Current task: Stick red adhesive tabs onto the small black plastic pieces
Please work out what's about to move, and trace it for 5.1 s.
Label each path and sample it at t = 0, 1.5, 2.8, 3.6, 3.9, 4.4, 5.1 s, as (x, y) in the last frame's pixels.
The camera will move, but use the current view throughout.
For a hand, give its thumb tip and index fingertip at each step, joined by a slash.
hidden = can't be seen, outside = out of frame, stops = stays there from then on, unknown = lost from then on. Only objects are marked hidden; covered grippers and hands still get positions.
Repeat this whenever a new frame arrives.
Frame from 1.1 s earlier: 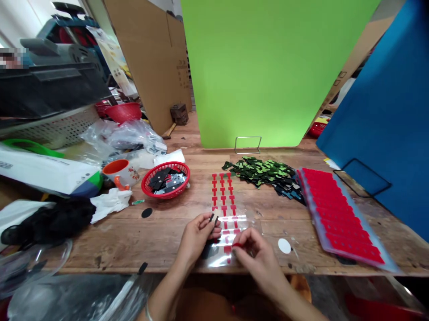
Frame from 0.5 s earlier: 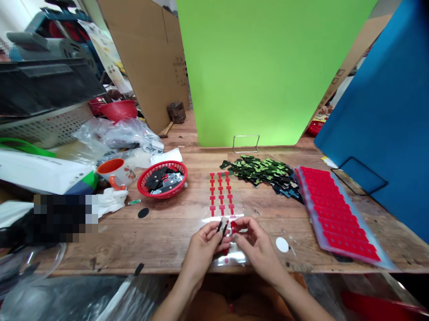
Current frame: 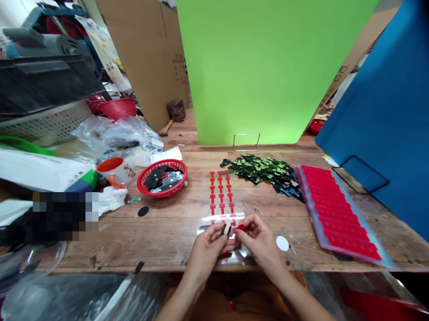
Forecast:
small black plastic piece: (226, 231) (229, 231) (233, 230) (236, 231) (237, 232) (215, 212) hidden
red adhesive tab: (239, 228) (236, 231) (235, 227) (239, 226) (240, 232) (216, 209) hidden
left hand: (233, 234)/(228, 225) (238, 238)/(238, 223) (238, 233)/(238, 226) (239, 235)/(240, 227) (242, 236)/(242, 229) (216, 214)/(214, 207) (201, 210)/(203, 206)
right hand: (237, 230)/(244, 228) (233, 233)/(238, 231) (243, 226)/(241, 229) (243, 227)/(248, 211) (240, 224)/(240, 233) (252, 214)/(248, 226) (295, 194)/(289, 192)

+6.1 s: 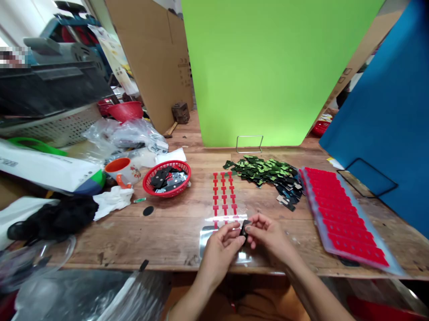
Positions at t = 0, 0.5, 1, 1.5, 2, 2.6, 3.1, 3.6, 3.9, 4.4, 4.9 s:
small black plastic piece: (245, 229) (215, 233) (216, 230) (217, 230) (227, 233) (228, 232) (229, 231) stops
red adhesive tab: (228, 249) (228, 249) (227, 249) (231, 258) (234, 236) (234, 235) (233, 235) (232, 234) (232, 231) stops
left hand: (246, 238)/(244, 227) (220, 232)/(220, 230) (222, 231)/(219, 231) (223, 231)/(219, 231) (232, 240)/(229, 227) (234, 241)/(234, 225) (235, 240)/(235, 226) (232, 236)/(232, 227) stops
right hand: (246, 226)/(247, 225) (234, 248)/(231, 251) (231, 245)/(226, 251) (239, 256)/(237, 257) (233, 239)/(237, 237) (233, 237)/(236, 236) (234, 238)/(236, 237) (233, 238)/(234, 237) (239, 231)/(237, 232) (238, 228)/(239, 230) (239, 228)/(240, 228)

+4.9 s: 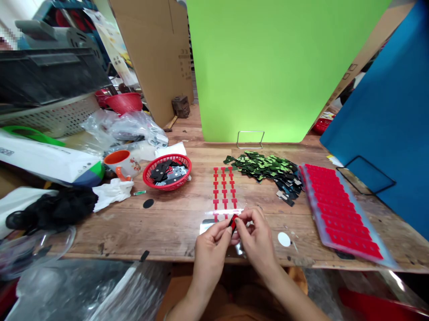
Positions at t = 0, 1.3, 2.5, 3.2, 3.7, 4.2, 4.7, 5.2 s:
small black plastic piece: hidden hidden (203, 241) (224, 227) (226, 225) (226, 221) (232, 224) (232, 224)
red adhesive tab: (237, 225) (237, 225) hidden hidden (242, 235) (250, 222) (236, 225) (235, 227)
clear backing sheet with rows of red tabs: (225, 210) (225, 210) (230, 218) (230, 213) stops
left hand: (234, 228)/(235, 220) (180, 172)/(176, 163) (212, 245)/(211, 239) (231, 231)/(230, 234) (234, 225)/(232, 227) (235, 227)/(230, 222) (241, 232)/(239, 217) (241, 232)/(241, 216)
right hand: (239, 221)/(240, 221) (291, 201)/(289, 195) (253, 232)/(250, 233) (246, 232)/(242, 231) (247, 234)/(245, 234) (248, 224)/(254, 224) (237, 225)/(241, 224) (236, 225)/(240, 224)

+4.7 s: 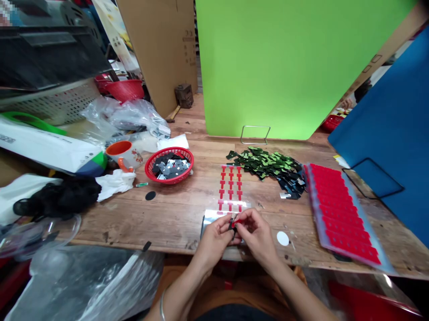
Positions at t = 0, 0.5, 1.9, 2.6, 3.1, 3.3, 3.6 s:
small black plastic piece: (233, 222) (232, 222) (234, 223) (236, 227) (230, 222) (178, 165) hidden
red adhesive tab: (237, 223) (235, 225) (236, 220) (237, 221) (231, 215) (176, 160) hidden
left hand: (241, 231)/(239, 215) (241, 231)/(241, 214) (242, 227)/(241, 215) (242, 229)/(241, 218) (230, 218)/(232, 211) (187, 172)/(186, 164) (181, 160)/(176, 152)
right hand: (238, 223)/(241, 222) (236, 224)/(240, 223) (242, 220)/(240, 221) (240, 220)/(249, 205) (249, 210)/(245, 222) (272, 203)/(267, 203) (291, 197)/(282, 190)

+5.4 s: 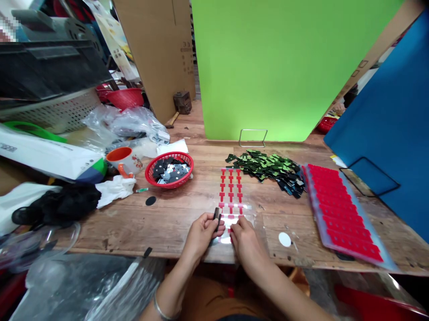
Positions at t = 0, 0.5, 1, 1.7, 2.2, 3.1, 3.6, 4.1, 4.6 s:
small black plastic piece: (217, 215) (217, 216) (223, 222) (227, 223) (228, 223) (230, 223) (229, 222) (232, 227) hidden
red adhesive tab: hidden (232, 235) (232, 225) (230, 223) (231, 224) (233, 220) (232, 218) (233, 225) hidden
left hand: (223, 218)/(219, 221) (224, 218)/(219, 221) (230, 229)/(225, 216) (235, 232)/(231, 217) (235, 230)/(233, 218) (236, 227)/(235, 218) (233, 227)/(233, 218) (237, 230)/(237, 230) unknown
right hand: (235, 230)/(230, 235) (238, 233)/(238, 236) (233, 226)/(237, 226) (232, 223)/(235, 223) (233, 224)/(235, 223) (238, 219)/(239, 223) (237, 217)/(244, 214) (235, 223)/(236, 230) (293, 195)/(288, 191)

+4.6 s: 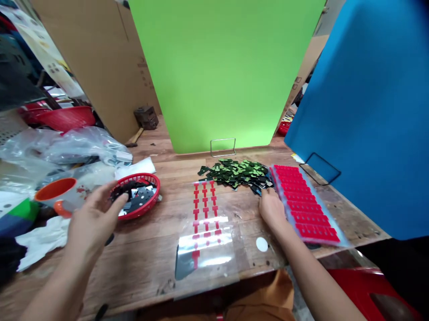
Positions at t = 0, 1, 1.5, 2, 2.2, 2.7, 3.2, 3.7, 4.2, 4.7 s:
small black plastic piece: hidden (220, 223) (210, 231) (211, 247) (206, 253) (176, 245) (181, 243) (181, 242) (184, 241) (204, 244)
red adhesive tab: (196, 255) hidden hidden hidden hidden hidden hidden (199, 259) (211, 251) (210, 246)
small black plastic piece: hidden (229, 229) (252, 210) (257, 209) stops
right hand: (264, 198)/(260, 195) (236, 222)/(234, 223) (258, 211)/(254, 207) (221, 236)/(220, 232) (215, 243)/(214, 236) (201, 256)/(197, 260) (198, 254)/(194, 258) (202, 256)/(200, 263) (207, 253)/(215, 251) (209, 248)/(213, 245)

